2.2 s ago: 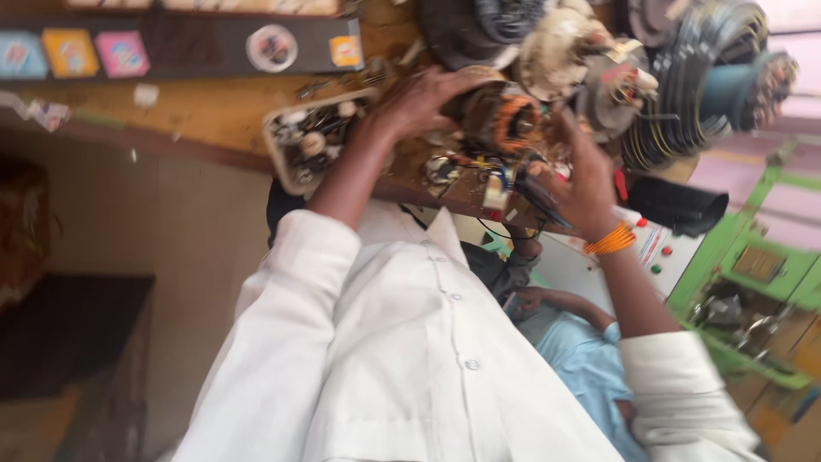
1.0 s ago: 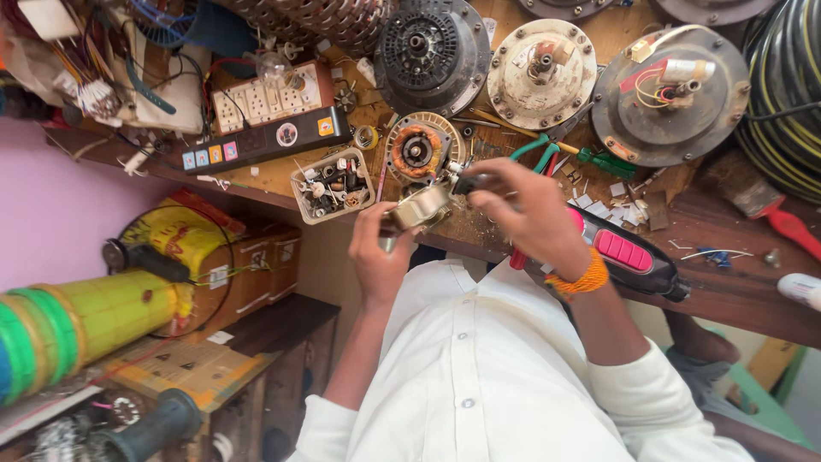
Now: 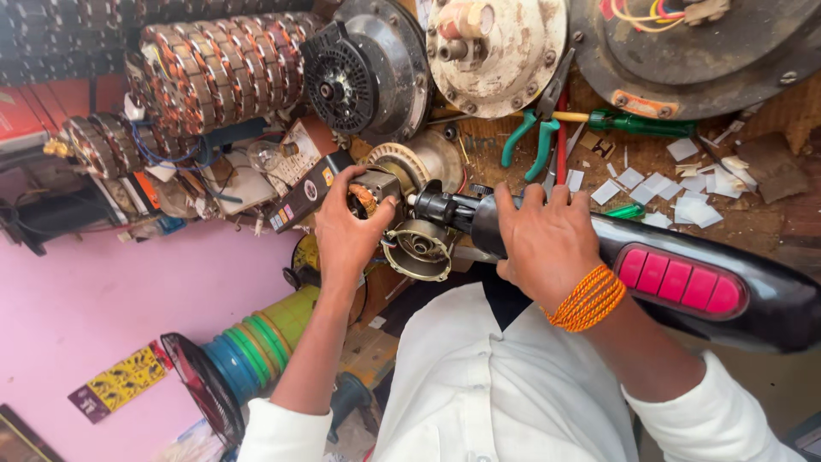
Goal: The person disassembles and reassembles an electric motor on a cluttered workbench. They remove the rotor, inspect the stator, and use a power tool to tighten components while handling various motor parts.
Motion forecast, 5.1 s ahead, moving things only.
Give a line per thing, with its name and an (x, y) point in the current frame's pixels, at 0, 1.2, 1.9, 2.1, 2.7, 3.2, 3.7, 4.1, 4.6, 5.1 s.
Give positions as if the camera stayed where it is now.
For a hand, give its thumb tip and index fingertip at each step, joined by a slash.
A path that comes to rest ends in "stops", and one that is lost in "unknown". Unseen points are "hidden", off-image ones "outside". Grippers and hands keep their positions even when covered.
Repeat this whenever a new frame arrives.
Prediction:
motor stator with copper windings: (373, 195) (379, 194) (377, 187) (376, 209) (382, 205) (384, 204) (390, 204) (396, 202) (386, 204) (384, 213)
black fan column with pink buttons: (622, 263) (613, 254) (608, 235) (598, 254) (582, 246) (582, 246) (625, 211) (623, 217) (621, 231) (609, 232)
left hand: (390, 202)/(360, 170) (387, 199)/(372, 172) (392, 198)/(361, 159) (365, 203)/(336, 162) (356, 220)/(370, 175) (369, 216)/(376, 173) (371, 214)/(374, 168) (379, 211)/(376, 171) (367, 211)/(370, 178) (367, 222)/(362, 186)
right hand: (507, 268)/(507, 191) (503, 254)/(503, 181) (486, 251)/(480, 179) (481, 262)/(467, 206) (381, 277)/(371, 178) (514, 302)/(524, 276) (642, 247)/(615, 207) (645, 243)/(628, 207) (647, 241)/(634, 214) (646, 231)/(623, 207)

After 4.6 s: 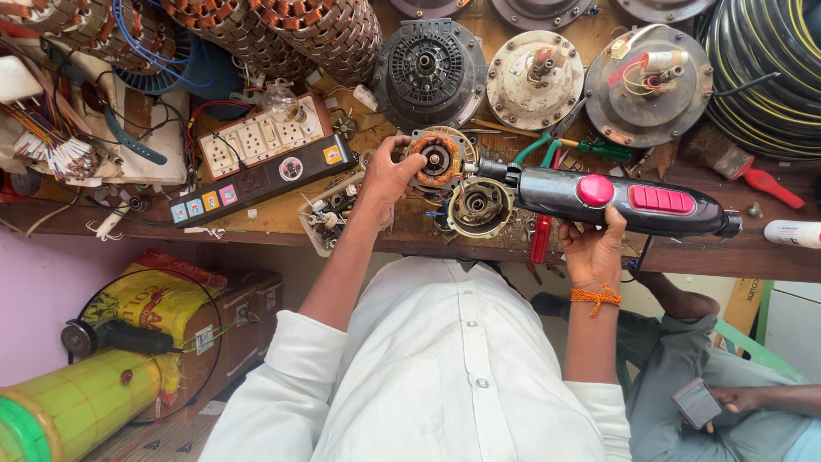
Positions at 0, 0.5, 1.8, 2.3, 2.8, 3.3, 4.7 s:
round metal motor end cover: (480, 207) (480, 207) (487, 188) (488, 188) (486, 188) (461, 159) (458, 156)
black fan column with pink buttons: (598, 199) (593, 196) (527, 220) stops
left hand: (422, 158)/(414, 140) (427, 163)/(414, 141) (433, 152)/(416, 137) (445, 168)/(443, 146) (450, 198)/(450, 177) (446, 174)/(458, 166) (432, 149)/(448, 140)
right hand: (614, 206)/(594, 198) (613, 199)/(586, 194) (488, 213)/(506, 193) (496, 210)/(510, 188) (491, 196)/(509, 182) (468, 121)/(469, 109) (469, 190)/(461, 125)

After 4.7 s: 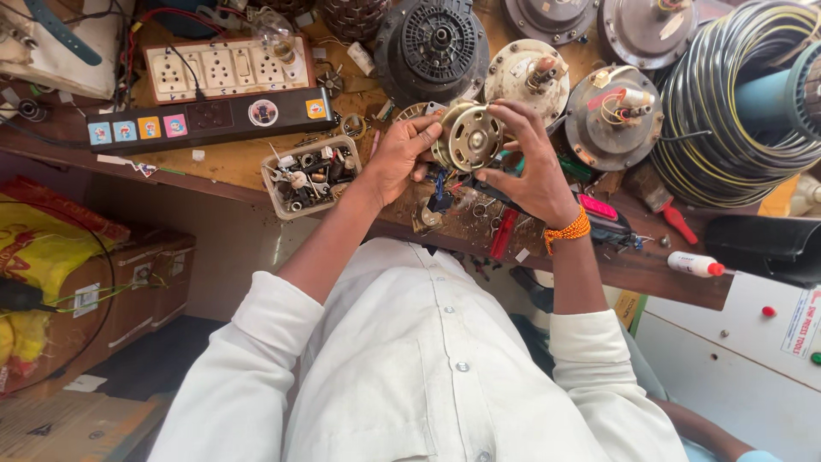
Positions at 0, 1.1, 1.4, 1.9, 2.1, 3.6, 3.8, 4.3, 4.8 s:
round metal motor end cover: (470, 137) (466, 127) (487, 126) (507, 146) (505, 146) (504, 178) (497, 184) (479, 198) (473, 195)
left hand: (440, 123)/(455, 118) (438, 141)/(453, 134) (452, 143)/(463, 128) (468, 204)/(462, 168) (460, 201)/(457, 180) (419, 173)/(410, 136) (421, 172)/(414, 134) (450, 230)/(454, 175) (474, 216)/(469, 176)
right hand: (476, 177)/(489, 107) (487, 132)/(499, 92) (463, 137)/(498, 86) (504, 137)/(511, 113) (501, 143)/(521, 109) (525, 162)/(496, 160) (523, 177)/(497, 170) (507, 204)/(485, 190) (504, 186)/(477, 116)

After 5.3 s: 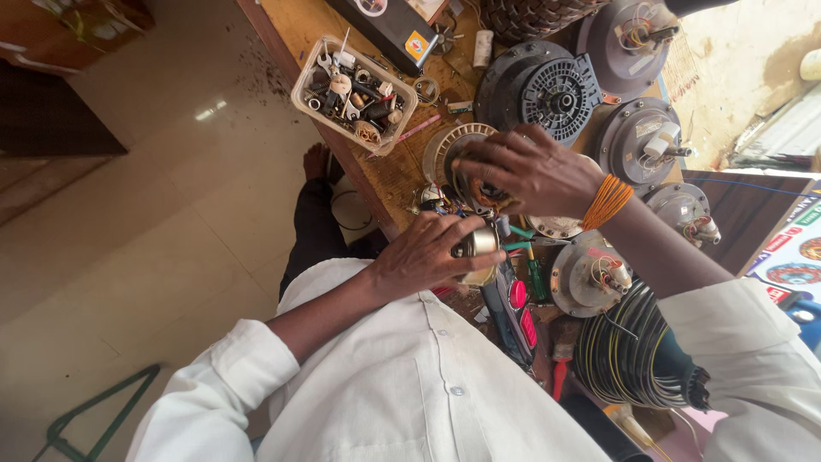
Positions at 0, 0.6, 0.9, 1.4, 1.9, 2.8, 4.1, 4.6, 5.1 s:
motor stator with copper windings: (488, 184) (474, 180) (467, 178) (470, 177) (486, 183) (512, 168) (543, 176) (564, 209) (542, 208)
round metal motor end cover: (477, 246) (470, 242) (470, 242) (470, 242) (470, 242) (470, 242) (472, 214) (484, 191) (476, 155)
left hand: (469, 296)/(504, 259) (437, 202)/(518, 152) (440, 206)/(515, 152) (444, 207)/(512, 163) (455, 213)/(512, 164) (459, 183)/(512, 165) (435, 251)/(484, 188) (452, 223)/(491, 150) (439, 145)/(471, 112)
right hand: (500, 225)/(454, 160) (489, 200)/(453, 164) (487, 199)/(457, 166) (476, 231)/(468, 139) (478, 232)/(513, 150) (489, 194)/(534, 198) (479, 232)/(546, 178) (483, 233)/(535, 188) (471, 231)/(526, 179)

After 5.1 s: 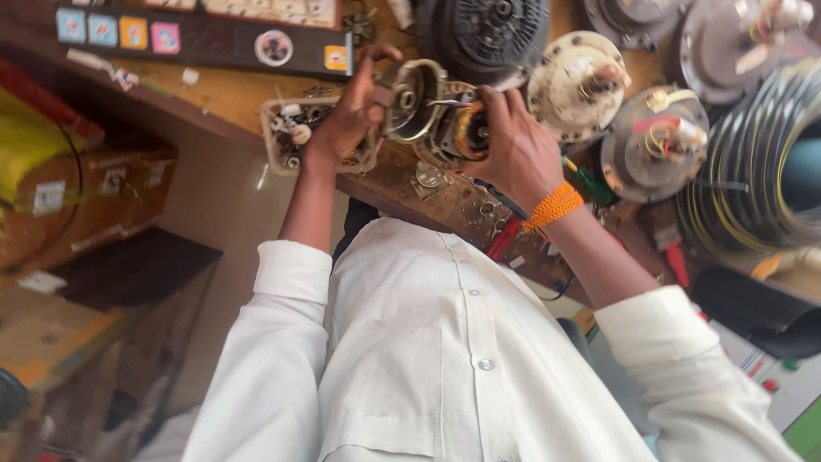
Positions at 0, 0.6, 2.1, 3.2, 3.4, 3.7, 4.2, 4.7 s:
motor stator with copper windings: (467, 130) (476, 138) (482, 130) (502, 36) stops
round metal motor end cover: (413, 100) (431, 52) stops
left hand: (370, 115)/(395, 56) (411, 158)/(414, 153) (421, 174)/(426, 170) (316, 279)/(314, 265) (298, 302)/(292, 290) (210, 301)/(217, 295) outside outside
right hand: (461, 173)/(485, 88) (459, 167)/(485, 102) (469, 166)/(498, 86) (473, 257)/(469, 246) (488, 180)/(486, 171) (454, 164)/(452, 156) (361, 180)/(360, 174) (336, 261)/(329, 252)

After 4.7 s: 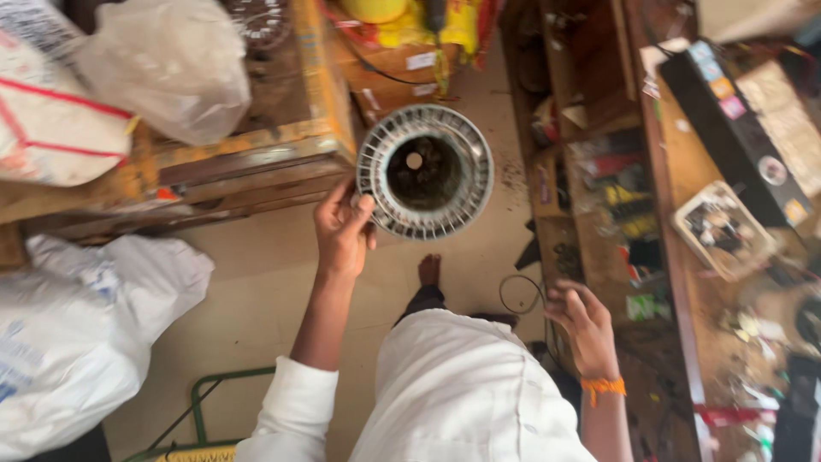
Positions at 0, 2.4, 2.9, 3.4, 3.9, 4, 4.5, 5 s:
blue-grey plastic spool: (425, 172) hidden outside outside outside outside outside outside
small round metal swing motor: (676, 285) (676, 285) (676, 285) (764, 269) outside stops
left hand: (369, 198)/(364, 166) (702, 249)/(687, 232) (698, 311)/(697, 304) (663, 303)/(689, 285) (685, 321)/(707, 317) (688, 321)/(709, 323) (714, 328)/(720, 326) (731, 344)/(729, 349)

